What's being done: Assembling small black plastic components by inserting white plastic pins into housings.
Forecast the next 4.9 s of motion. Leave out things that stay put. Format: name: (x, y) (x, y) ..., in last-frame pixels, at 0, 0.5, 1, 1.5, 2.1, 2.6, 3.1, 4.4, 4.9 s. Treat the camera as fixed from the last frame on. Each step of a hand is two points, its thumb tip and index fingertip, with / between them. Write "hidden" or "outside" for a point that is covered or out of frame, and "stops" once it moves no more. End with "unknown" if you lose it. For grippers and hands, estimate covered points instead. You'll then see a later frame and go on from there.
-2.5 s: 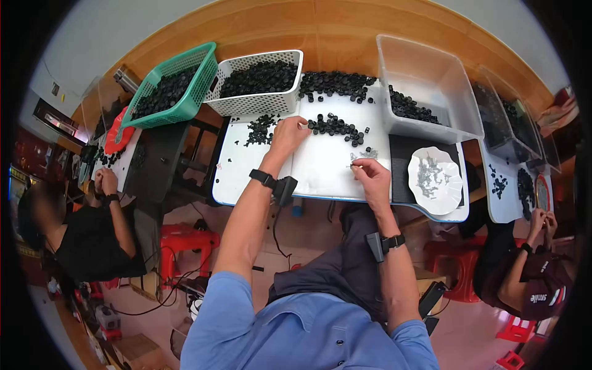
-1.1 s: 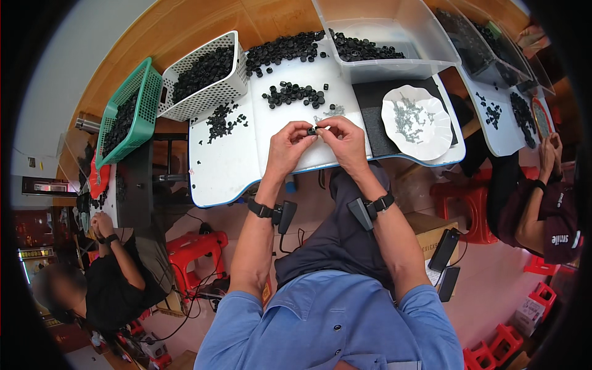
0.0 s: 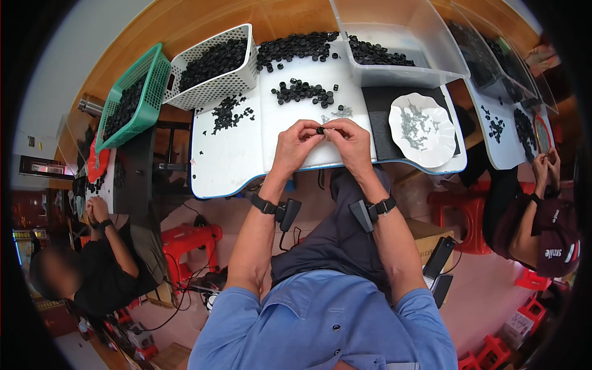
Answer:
black plastic housing: (320, 130) (319, 130) (317, 130) (315, 125) (295, 115) hidden hidden hidden hidden
black plastic housing: hidden hidden hidden hidden hidden hidden (275, 97) (305, 118) (313, 124)
left hand: (321, 136)/(317, 127) (322, 135)/(318, 127) (318, 134)/(316, 123) (316, 131)/(318, 124) (293, 117)/(293, 110) (278, 90)/(272, 93) (277, 104)/(273, 99) (306, 124)/(303, 116) (310, 129)/(310, 120)
right hand: (326, 132)/(323, 126) (326, 131)/(325, 125) (323, 132)/(320, 126) (326, 129)/(325, 118) (334, 133)/(333, 127) (343, 116)/(344, 111) (341, 121)/(340, 116) (343, 123)/(343, 117) (334, 127)/(337, 120)

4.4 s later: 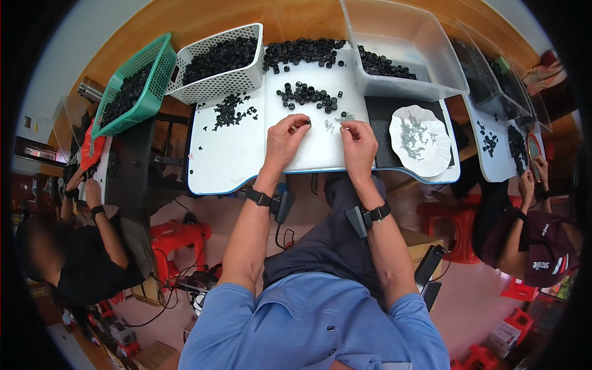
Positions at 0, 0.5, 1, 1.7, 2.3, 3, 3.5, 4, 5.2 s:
black plastic housing: (308, 122) (315, 128) (316, 130) (317, 131) (317, 131) (315, 131) (296, 119) (307, 114) (319, 130)
small white plastic pin: hidden (332, 131) (323, 126) (320, 128) (319, 129) (318, 131) (323, 128) (327, 127) (323, 131)
left hand: (308, 128)/(307, 120) (313, 133)/(313, 125) (315, 135)/(315, 127) (315, 136)/(315, 127) (316, 136)/(315, 127) (314, 136)/(315, 128) (304, 124)/(303, 111) (306, 119)/(302, 109) (320, 136)/(317, 125)
right hand: (345, 129)/(345, 124) (335, 133)/(339, 126) (326, 128)/(325, 126) (323, 129)/(322, 129) (321, 131)/(322, 129) (321, 132)/(318, 125) (325, 132)/(324, 126) stops

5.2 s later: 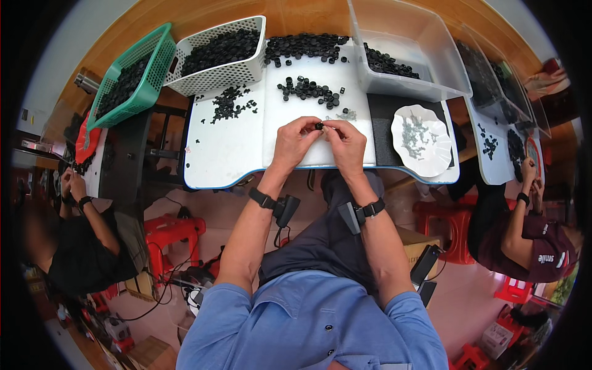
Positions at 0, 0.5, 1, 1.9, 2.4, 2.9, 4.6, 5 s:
black plastic housing: hidden hidden hidden hidden hidden hidden (283, 98) (297, 105)
left hand: (320, 132)/(318, 120) (319, 130)/(316, 119) (318, 130)/(316, 119) (313, 128)/(314, 118) (313, 126)/(315, 117) (317, 128)/(318, 121) (290, 104)/(283, 98) (302, 110)/(299, 104)
right hand: (326, 128)/(326, 123) (325, 125)/(324, 121) (326, 125)/(325, 121) (322, 128)/(321, 124) (324, 129)/(321, 122) (330, 123)/(331, 119) (330, 126)/(329, 123) (342, 120)/(341, 117)

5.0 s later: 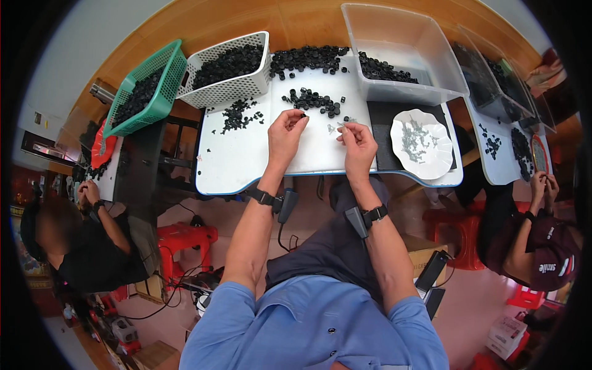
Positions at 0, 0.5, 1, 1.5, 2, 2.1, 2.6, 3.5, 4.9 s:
black plastic housing: (302, 116) (314, 124) (319, 131) (321, 132) (320, 134) (320, 134) (323, 135) (325, 131) (306, 129)
left hand: (307, 120)/(304, 114) (317, 129)/(313, 123) (321, 136)/(319, 128) (323, 137)/(321, 129) (322, 138)/(321, 131) (322, 138)/(321, 131) (322, 139)/(323, 131) (323, 136)/(322, 128) (308, 136)/(301, 126)
right hand: (345, 128)/(344, 126) (342, 131)/(342, 131) (344, 132)/(344, 129) (339, 133)/(338, 129) (331, 134)/(332, 132) (330, 135)/(332, 133) (328, 136)/(329, 134) (332, 131)/(330, 128) (334, 130)/(334, 127)

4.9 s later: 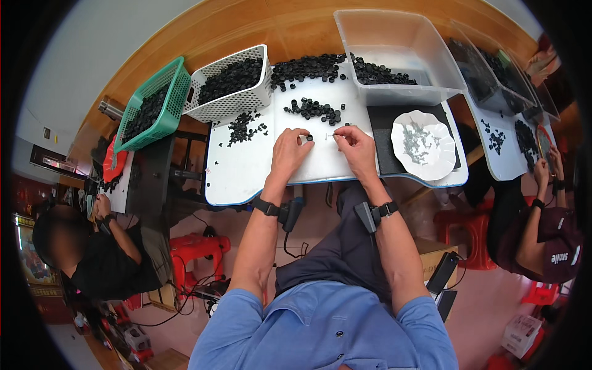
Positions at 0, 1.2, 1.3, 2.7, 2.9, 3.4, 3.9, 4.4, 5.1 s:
black plastic housing: (309, 138) (326, 142) (326, 142) (324, 143) (323, 140) (325, 140) hidden hidden hidden
left hand: (311, 144)/(304, 135) (327, 147)/(323, 137) (327, 147)/(323, 137) (325, 147)/(323, 138) (323, 144)/(323, 136) (324, 143)/(325, 139) (307, 124)/(308, 121) (279, 103)/(276, 100) (304, 126)/(302, 119)
right hand: (336, 137)/(336, 134) (332, 142)/(332, 139) (333, 143)/(332, 139) (331, 144)/(328, 141) (329, 145)/(326, 141) (330, 146)/(331, 133) (337, 144)/(337, 135) stops

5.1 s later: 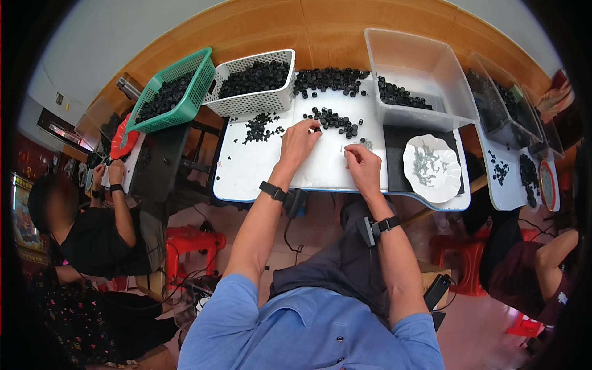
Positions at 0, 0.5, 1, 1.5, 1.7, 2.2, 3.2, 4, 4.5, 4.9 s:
black plastic housing: (316, 129) (317, 138) (321, 139) (330, 144) (335, 148) (332, 149) (335, 147) (334, 143) (337, 146) (339, 147)
left hand: (319, 134)/(317, 127) (322, 144)/(320, 135) (323, 144)/(318, 135) (327, 147)/(328, 140) (331, 150)/(332, 143) (332, 153)/(333, 145) (334, 154)/(336, 144) (336, 147)/(333, 137) (337, 152)/(335, 143) (338, 153)/(336, 142)

